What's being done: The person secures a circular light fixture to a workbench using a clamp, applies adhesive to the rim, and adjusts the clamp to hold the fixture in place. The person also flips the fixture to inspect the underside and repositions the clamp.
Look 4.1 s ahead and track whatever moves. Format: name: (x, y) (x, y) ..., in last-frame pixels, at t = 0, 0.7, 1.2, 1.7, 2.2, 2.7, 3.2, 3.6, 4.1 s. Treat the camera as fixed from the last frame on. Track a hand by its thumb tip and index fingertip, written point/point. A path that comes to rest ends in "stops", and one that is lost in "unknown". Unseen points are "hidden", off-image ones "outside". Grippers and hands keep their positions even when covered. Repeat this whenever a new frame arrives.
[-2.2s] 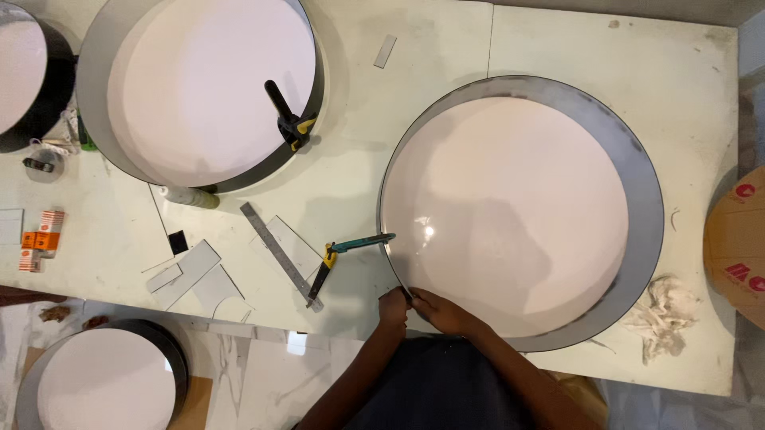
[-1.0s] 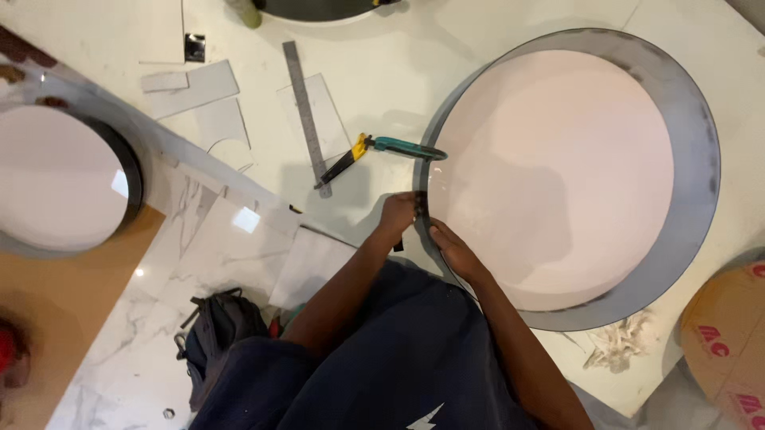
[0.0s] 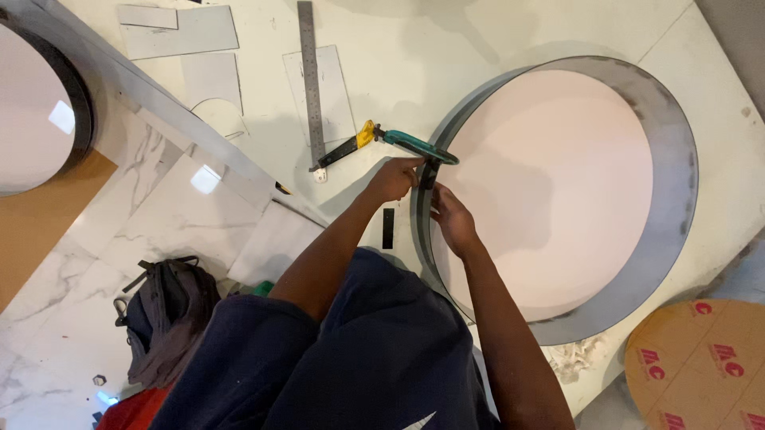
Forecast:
large round light fixture with grey rim: (552, 199) (552, 190) (557, 185) (559, 193) (564, 208) (568, 221) (571, 219) (568, 228) (546, 226)
left hand: (405, 181)/(424, 157) (408, 172)/(423, 161) (408, 175)/(423, 163) (413, 176)/(420, 166) (409, 199)/(411, 192) (409, 202)/(406, 206) (415, 217)/(415, 213) (424, 233)/(436, 238) (411, 210)/(423, 212)
right hand: (441, 187)/(428, 177) (436, 162)/(439, 159) (440, 168)/(447, 159) (440, 174)/(432, 175) (421, 262)/(424, 239) (437, 263)/(432, 239) (437, 261)/(431, 239) (430, 267)/(431, 254) (414, 265)/(417, 236)

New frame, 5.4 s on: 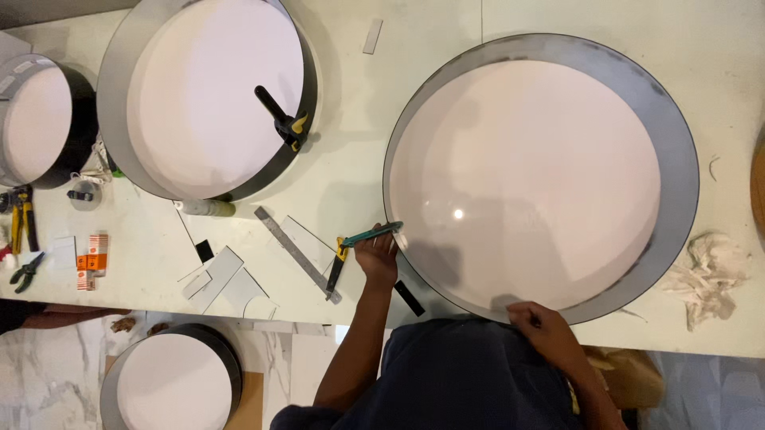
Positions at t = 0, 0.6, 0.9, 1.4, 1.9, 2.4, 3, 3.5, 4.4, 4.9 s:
large round light fixture with grey rim: (535, 180) (539, 177) (531, 166) (527, 150) (529, 149) (540, 158) (533, 158) (529, 161) (532, 162) (537, 162)
green C-clamp: (372, 234) (383, 229) (384, 230) (413, 251) (435, 262) (480, 295) stops
left hand: (363, 238)/(377, 223) (372, 235)/(367, 223) (385, 234)/(374, 232) (412, 259)/(401, 262) (435, 266)/(425, 271) (479, 298)/(475, 292) (470, 280)/(474, 268) (474, 279)/(475, 275) (479, 277)/(469, 271) (482, 280)/(474, 274)
right hand: (511, 313)/(506, 308) (531, 320)/(522, 340) (538, 306)/(534, 310) (563, 289)/(585, 266) (556, 272)/(584, 257) (590, 284)/(615, 265) (602, 314)/(656, 314) (605, 294)/(622, 287) (511, 301)/(505, 281) (500, 306)/(489, 288)

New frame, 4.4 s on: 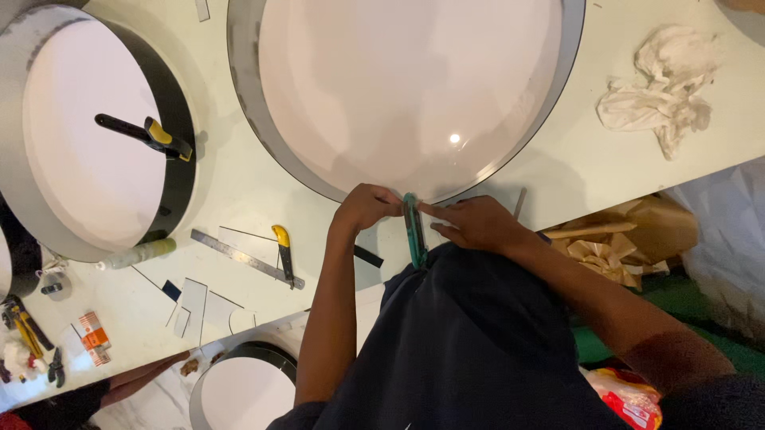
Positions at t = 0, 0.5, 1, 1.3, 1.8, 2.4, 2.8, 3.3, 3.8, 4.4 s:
large round light fixture with grey rim: (406, 57) (408, 55) (407, 56) (405, 55) (405, 60) (408, 72) (406, 76) (404, 78) (403, 73) (403, 69)
small white glue bottle: hidden hidden hidden hidden hidden (475, 189) (487, 171) (471, 184) (461, 183) (457, 184)
right hand: (437, 222)/(424, 204) (443, 228)/(420, 216) (444, 224)/(420, 208) (441, 225)/(420, 209) (438, 223)/(425, 208) (474, 191)/(474, 188) (488, 167)/(480, 172) (466, 177)/(466, 174) (456, 181)/(454, 174) (452, 182)/(451, 173)

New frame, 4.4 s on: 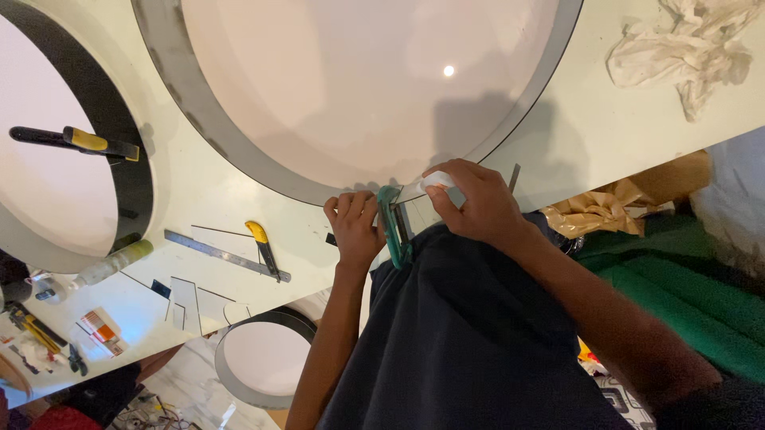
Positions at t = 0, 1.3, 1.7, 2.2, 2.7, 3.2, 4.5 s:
large round light fixture with grey rim: (361, 30) (366, 24) (369, 26) (369, 27) (369, 32) outside (363, 16)
small white glue bottle: (435, 183) (404, 147) (388, 160) (390, 161) (399, 174) (397, 176) (391, 181)
left hand: (381, 204)/(382, 203) (381, 200)/(380, 201) (380, 201)/(381, 200) (381, 200)/(382, 194) (385, 200)/(384, 180) stops
right hand: (428, 185)/(427, 172) (399, 162)/(401, 150) (382, 167)/(390, 154) (387, 171)/(398, 179) (390, 183)/(397, 182) (387, 186)/(400, 190) (383, 193)/(390, 201)

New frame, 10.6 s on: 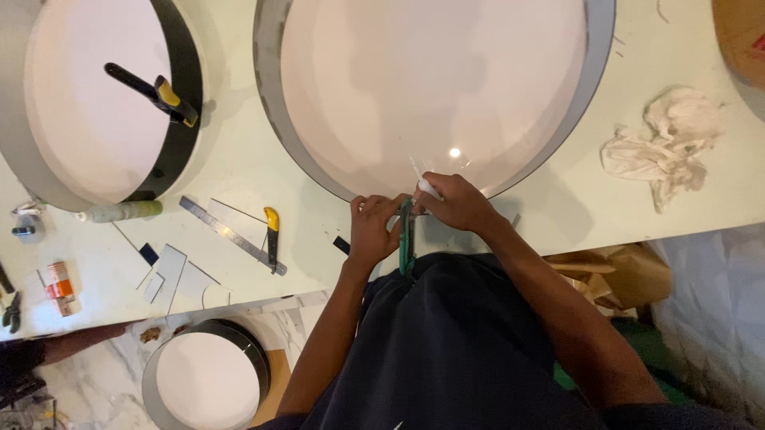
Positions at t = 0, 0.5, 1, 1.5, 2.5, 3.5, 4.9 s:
large round light fixture with grey rim: (433, 60) (432, 59) (432, 60) (433, 61) (434, 61) (412, 103) (412, 103)
small white glue bottle: (427, 188) (431, 194) (433, 194) (432, 196) (439, 184) (468, 162) (370, 161)
left hand: (402, 216)/(407, 197) (402, 215)/(407, 195) (401, 216)/(407, 194) (402, 215)/(407, 196) (402, 217)/(407, 192) (396, 220)/(376, 203) (347, 203)/(326, 189)
right hand: (419, 194)/(418, 204) (423, 201)/(426, 207) (421, 200)/(430, 206) (422, 199)/(429, 205) (427, 189)/(425, 190) (465, 163)/(460, 161) (359, 165)/(373, 175)

